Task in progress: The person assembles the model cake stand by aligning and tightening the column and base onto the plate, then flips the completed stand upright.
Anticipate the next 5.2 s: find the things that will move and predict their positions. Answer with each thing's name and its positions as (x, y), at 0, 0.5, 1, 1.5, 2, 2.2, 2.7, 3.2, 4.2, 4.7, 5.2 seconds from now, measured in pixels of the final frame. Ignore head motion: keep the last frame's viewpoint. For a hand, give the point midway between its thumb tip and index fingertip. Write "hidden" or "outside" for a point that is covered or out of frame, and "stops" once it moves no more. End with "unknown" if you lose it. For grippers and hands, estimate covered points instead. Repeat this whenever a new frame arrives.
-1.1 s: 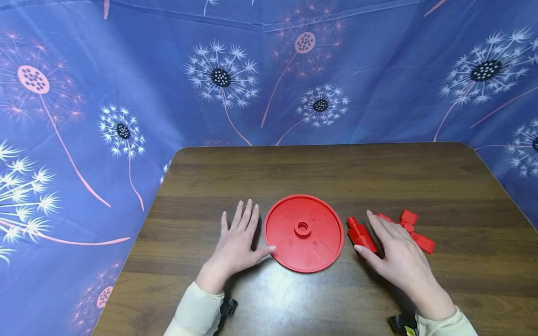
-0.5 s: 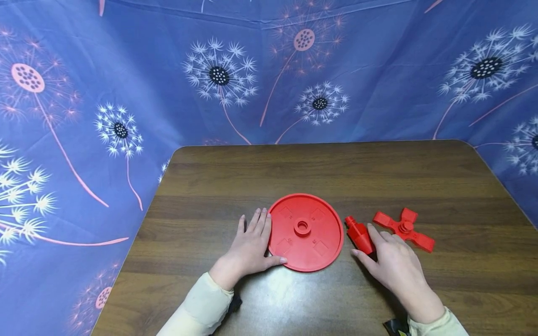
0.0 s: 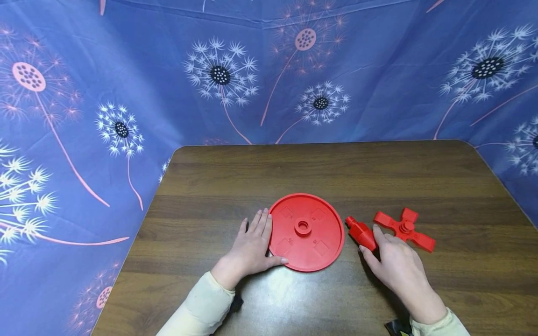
red threaded column: (361, 234) (361, 222) (332, 222) (318, 223) (308, 221) stops
right hand: (375, 239) (375, 228) (345, 223) (329, 218) (314, 215) (311, 215) (311, 216) (313, 221) (311, 216) (311, 221) (311, 221)

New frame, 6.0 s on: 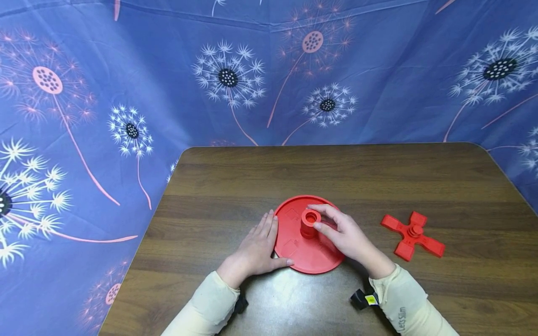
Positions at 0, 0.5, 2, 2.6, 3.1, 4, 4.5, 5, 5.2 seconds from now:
right hand: (317, 218) (316, 222) (318, 221) (318, 223) (317, 216) (316, 222) (316, 221) (319, 221) (335, 219)

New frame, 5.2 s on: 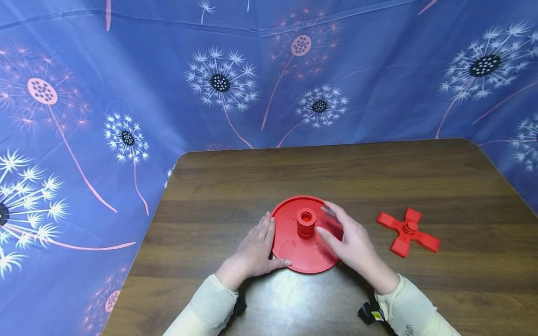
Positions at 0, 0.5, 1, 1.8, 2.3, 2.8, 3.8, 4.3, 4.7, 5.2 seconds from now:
red cross-shaped base: (409, 231) (409, 231) (408, 232) (405, 225) (382, 217) (352, 213) (313, 213) (303, 208) (298, 207) (302, 210)
right hand: (329, 218) (420, 219) (440, 245) (437, 231) (407, 213) (373, 203) (313, 205) (299, 210) (290, 218) (290, 227)

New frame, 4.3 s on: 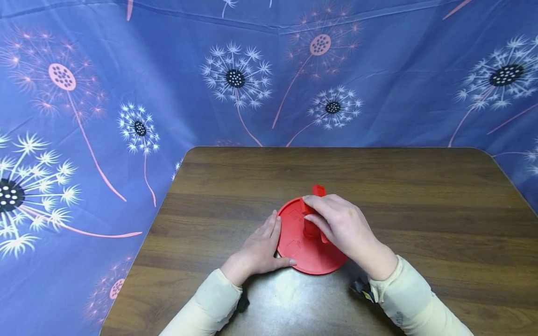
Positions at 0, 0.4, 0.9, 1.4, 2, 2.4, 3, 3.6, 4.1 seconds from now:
right hand: (311, 211) (301, 218) (300, 227) (333, 204) (348, 215) (341, 233) (321, 242) (351, 222) (343, 229)

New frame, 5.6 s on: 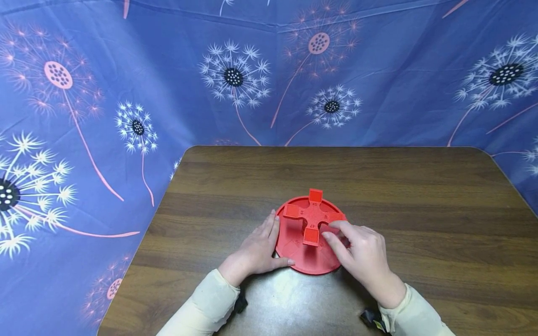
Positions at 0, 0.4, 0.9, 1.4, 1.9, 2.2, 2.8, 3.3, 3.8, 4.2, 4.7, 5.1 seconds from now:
right hand: (333, 233) (350, 218) (342, 231) (323, 241) (318, 241) (326, 237) (349, 218) (342, 234) (325, 244) (323, 244) (338, 229) (346, 214)

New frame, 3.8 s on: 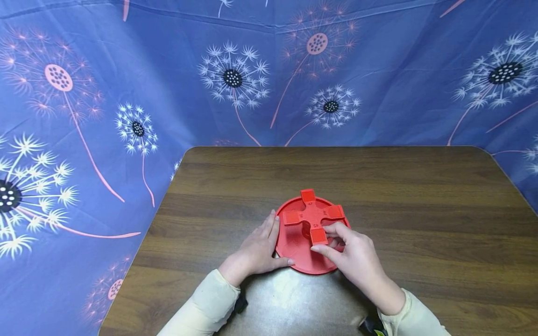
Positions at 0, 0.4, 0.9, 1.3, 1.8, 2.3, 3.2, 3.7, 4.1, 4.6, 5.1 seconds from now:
red cross-shaped base: (313, 215) (313, 215) (313, 215) (313, 215) (313, 215) (313, 215) (313, 214) (313, 213) (312, 213) (313, 212) (314, 204)
right hand: (324, 244) (322, 244) (337, 229) (346, 214) (344, 217) (344, 217) (348, 214) (350, 238) (350, 240) (349, 239) (355, 237)

